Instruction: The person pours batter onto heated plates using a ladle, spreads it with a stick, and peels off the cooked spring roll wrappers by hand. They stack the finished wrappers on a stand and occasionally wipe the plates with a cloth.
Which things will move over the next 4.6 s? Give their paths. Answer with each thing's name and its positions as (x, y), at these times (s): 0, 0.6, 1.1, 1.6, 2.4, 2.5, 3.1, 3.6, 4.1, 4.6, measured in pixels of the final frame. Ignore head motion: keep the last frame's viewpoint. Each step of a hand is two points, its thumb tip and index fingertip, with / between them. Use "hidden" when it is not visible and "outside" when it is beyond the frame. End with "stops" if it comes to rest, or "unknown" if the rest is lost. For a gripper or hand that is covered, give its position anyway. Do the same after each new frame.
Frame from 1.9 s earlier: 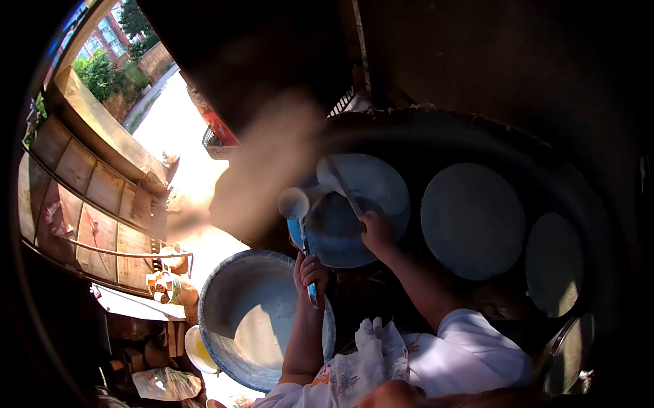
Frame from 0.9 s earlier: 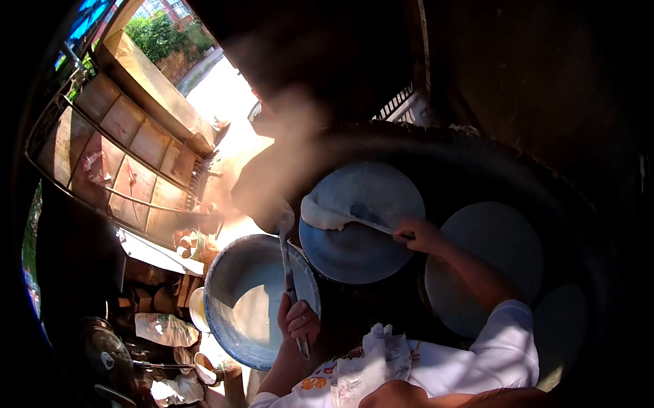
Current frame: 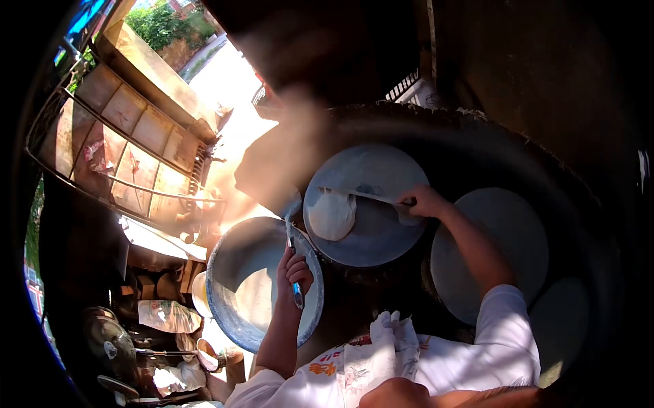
metal ladle: (291, 245) (235, 263) (197, 277) (220, 271) (331, 248) (332, 250) (312, 226) (324, 213) (296, 260) (242, 365)
flat wooden spreading stick: (370, 197) (354, 242) (320, 267) (355, 283) (398, 234) (412, 248) (407, 232) (398, 243) (387, 231) (319, 342)
left hand: (289, 248)/(285, 265) (233, 278)/(234, 288) (200, 291)/(200, 273) (221, 298)/(225, 277) (324, 256)/(327, 253) (319, 252)/(301, 272) (311, 226)/(299, 243) (328, 204)/(319, 216) (288, 259)/(277, 277) (236, 370)/(245, 371)
right hand: (410, 211)/(398, 202) (378, 305)/(375, 295) (314, 277)/(321, 275) (351, 305)/(359, 295) (401, 261)/(406, 248) (413, 278)/(419, 265) (407, 265)/(411, 252) (410, 272)/(414, 261) (387, 254)/(397, 240) (326, 371)/(332, 362)

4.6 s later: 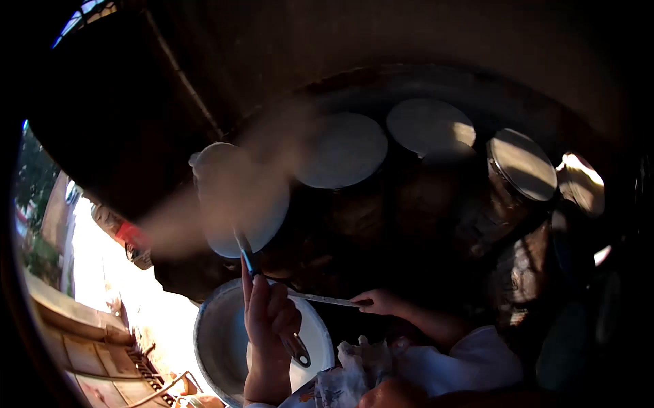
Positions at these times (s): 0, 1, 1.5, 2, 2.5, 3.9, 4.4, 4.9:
metal ladle: (245, 255) (599, 266) (593, 236) (584, 213) (576, 198) (568, 225) (572, 226) (589, 185)
flat wooden spreading stick: (322, 299) (581, 288) (595, 263) (589, 256) (590, 245) (592, 245) (589, 254) (572, 247)
left hand: (253, 284)/(253, 259) (597, 261)/(598, 262) (592, 239)/(595, 238) (580, 217)/(585, 214) (574, 204)/(577, 199) (566, 238)/(564, 225) (570, 241)/(568, 227) (586, 190)/(588, 188)
right hand: (359, 309)/(351, 299) (570, 289)/(575, 290) (578, 273)/(583, 271) (574, 265)/(579, 262) (582, 262)/(586, 255) (594, 258)/(594, 252) (591, 282)/(592, 274) (568, 261)/(573, 256)

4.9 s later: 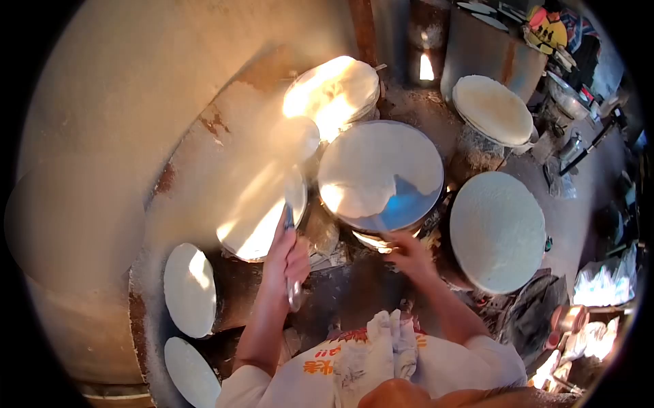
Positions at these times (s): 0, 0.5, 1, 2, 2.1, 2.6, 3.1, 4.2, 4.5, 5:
metal ladle: (289, 209) (251, 233) (271, 233) (363, 207) (364, 204) (381, 225) (296, 307) hidden hidden hidden
flat wooden spreading stick: (376, 233) (360, 237) (392, 230) (443, 207) (427, 215) (402, 229) (411, 188) (240, 242) (233, 232) (217, 168)
round white spring roll wrapper: (261, 214) (261, 214) (261, 214) (261, 214) (261, 214) (261, 214) (261, 214) (261, 214) (261, 214) (248, 186)
left hand: (288, 232)/(294, 211) (224, 267)/(226, 245) (254, 278)/(250, 246) (370, 209)/(365, 223) (373, 203)/(367, 218) (388, 230)/(381, 247) (306, 358)/(319, 378) outside (202, 331)/(200, 327) (214, 197)/(209, 195)
right hand: (389, 252)/(389, 236) (353, 251)/(361, 245) (392, 258)/(397, 248) (449, 237)/(447, 227) (445, 237)/(443, 228) (426, 244)/(425, 231) (435, 219)/(428, 210) (276, 232)/(275, 229) (269, 215)/(270, 214) (242, 162)/(243, 158)

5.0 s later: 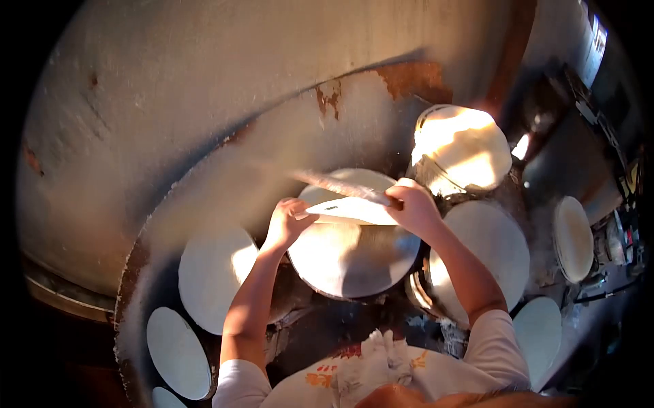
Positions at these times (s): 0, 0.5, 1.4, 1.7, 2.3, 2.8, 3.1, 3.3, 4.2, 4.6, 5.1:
metal ladle: hidden hidden hidden outside outside outside outside hidden hidden hidden (397, 377)
flat wooden spreading stick: (347, 189) (473, 135) (405, 247) (377, 283) outside outside outside outside hidden outside (443, 308)
round white spring roll wrapper: (347, 207) (400, 127) (462, 149) stops
left hand: (317, 216)/(308, 208) (437, 79)/(434, 68) (351, 295)/(344, 283) outside outside outside outside outside unknown
right hand: (390, 205)/(393, 200) (467, 167)/(472, 172) (507, 178)/(507, 178) (393, 306)/(404, 313) outside outside outside outside outside outside (433, 356)/(436, 340)

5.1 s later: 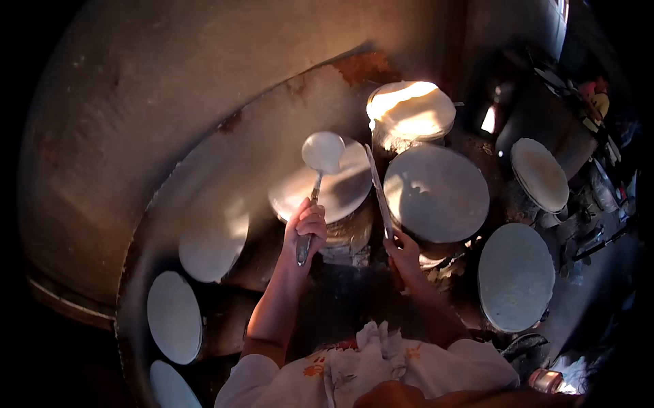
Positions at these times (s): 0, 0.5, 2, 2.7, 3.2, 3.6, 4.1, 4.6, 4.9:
metal ladle: (315, 194) (342, 157) (275, 173) (276, 177) (283, 160) (285, 155) (264, 159) (305, 190) (290, 184)
flat wooden spreading stick: (380, 199) (369, 187) (338, 159) (311, 153) (308, 163) (311, 168) (334, 157) (340, 178) (340, 191)
left hand: (305, 202)/(301, 217) (338, 168)/(339, 166) (281, 185)/(279, 169) (272, 200)/(277, 194) (279, 195)/(280, 184) (281, 201)/(283, 192) (259, 196)/(262, 201) (313, 217)/(300, 212) (292, 207)/(287, 199)
right hand: (384, 245)/(387, 236) (371, 222)/(373, 208) (341, 194)/(341, 184) (337, 176)/(329, 170) (339, 173)/(336, 170) (339, 169)/(333, 168) (348, 160)/(343, 157) (375, 172)/(365, 170) (376, 199)/(366, 195)

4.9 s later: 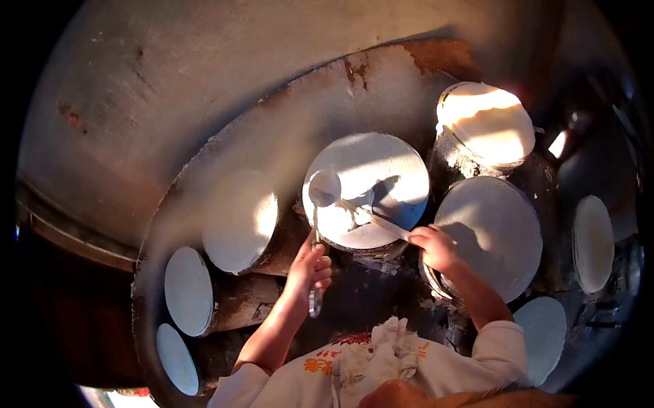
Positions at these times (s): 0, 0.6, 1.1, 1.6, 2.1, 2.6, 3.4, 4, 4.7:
metal ladle: (316, 237) (229, 260) (239, 259) (307, 224) (332, 194) (321, 198) (272, 261) outside hidden
flat wooden spreading stick: (383, 222) (338, 251) (370, 261) (399, 225) (412, 220) (381, 229) (337, 233) (248, 360) (359, 228)
left hand: (318, 248)/(315, 230) (227, 264)/(223, 281) (239, 270)/(242, 267) (305, 238)/(312, 217) (329, 196)/(326, 199) (323, 197)/(319, 199) (268, 270)/(268, 297) outside (240, 343)/(242, 340)
right hand: (421, 242)/(411, 235) (329, 264)/(338, 257) (368, 276)/(373, 270) (400, 250)/(403, 240) (407, 249)/(410, 240) (398, 259)/(400, 252) (372, 260)/(373, 251) (270, 376)/(268, 368) (368, 244)/(371, 236)

